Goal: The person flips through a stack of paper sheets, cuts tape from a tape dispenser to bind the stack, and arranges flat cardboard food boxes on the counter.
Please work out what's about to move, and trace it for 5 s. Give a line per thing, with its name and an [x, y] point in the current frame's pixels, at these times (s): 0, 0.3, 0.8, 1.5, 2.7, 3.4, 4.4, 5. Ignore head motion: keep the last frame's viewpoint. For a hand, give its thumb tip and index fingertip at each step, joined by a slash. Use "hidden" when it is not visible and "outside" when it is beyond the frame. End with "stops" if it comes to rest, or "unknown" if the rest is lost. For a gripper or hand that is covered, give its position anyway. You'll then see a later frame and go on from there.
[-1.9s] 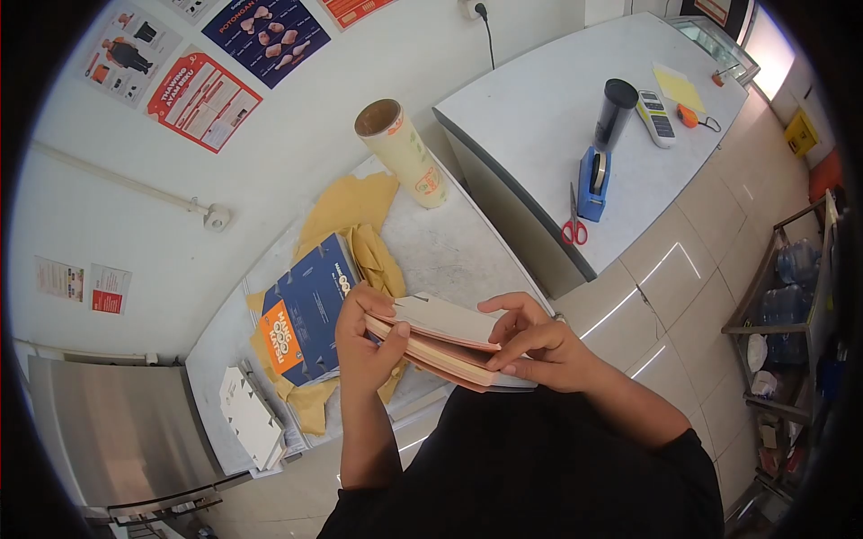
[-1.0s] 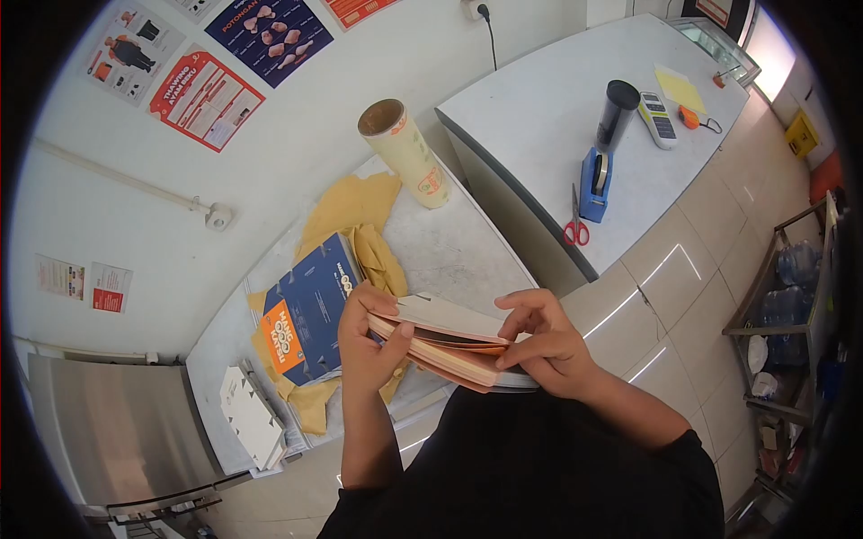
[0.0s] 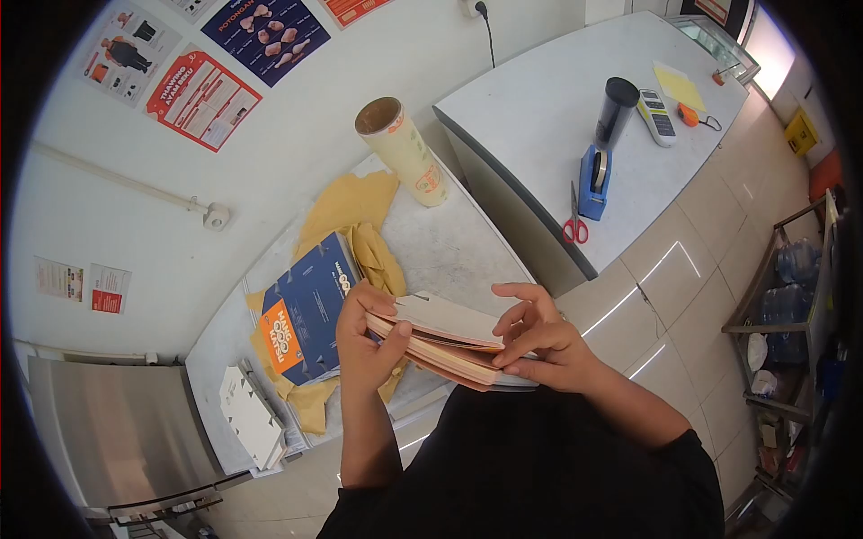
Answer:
right hand: [505, 373]/[498, 370] [506, 369]/[498, 368] [510, 359]/[496, 348] [510, 372]/[497, 355] [516, 347]/[495, 347] [516, 361]/[505, 363] [511, 370]/[502, 364] [516, 353]/[504, 366]

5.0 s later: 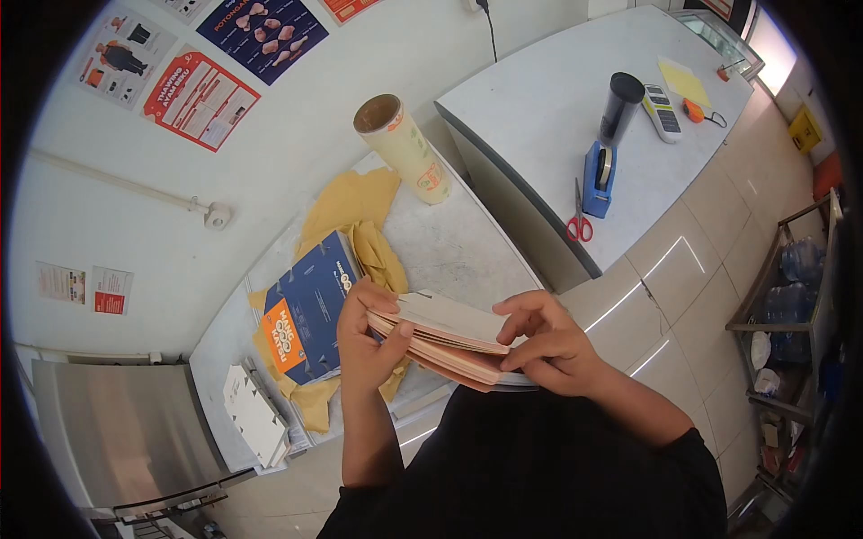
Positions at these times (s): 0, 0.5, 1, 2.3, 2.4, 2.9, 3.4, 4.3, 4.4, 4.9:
stack of flat orange and navy cardboard food boxes: [452, 344] [452, 341] [453, 342] [453, 331] [451, 333] [453, 323] [471, 328] [463, 337] stops
left hand: [412, 323]/[390, 310] [413, 320]/[392, 307] [413, 320]/[391, 307] [418, 297]/[392, 288] [417, 298]/[392, 289] [422, 288]/[398, 277] [422, 291]/[396, 279] [419, 315]/[395, 293] stops
right hand: [518, 359]/[506, 373] [513, 380]/[508, 364] [514, 375]/[508, 367] [522, 318]/[520, 312] [520, 319]/[520, 315] [528, 315]/[531, 315] [519, 315]/[532, 317] [515, 333]/[532, 335] [519, 328]/[527, 332] [524, 374]/[500, 342]

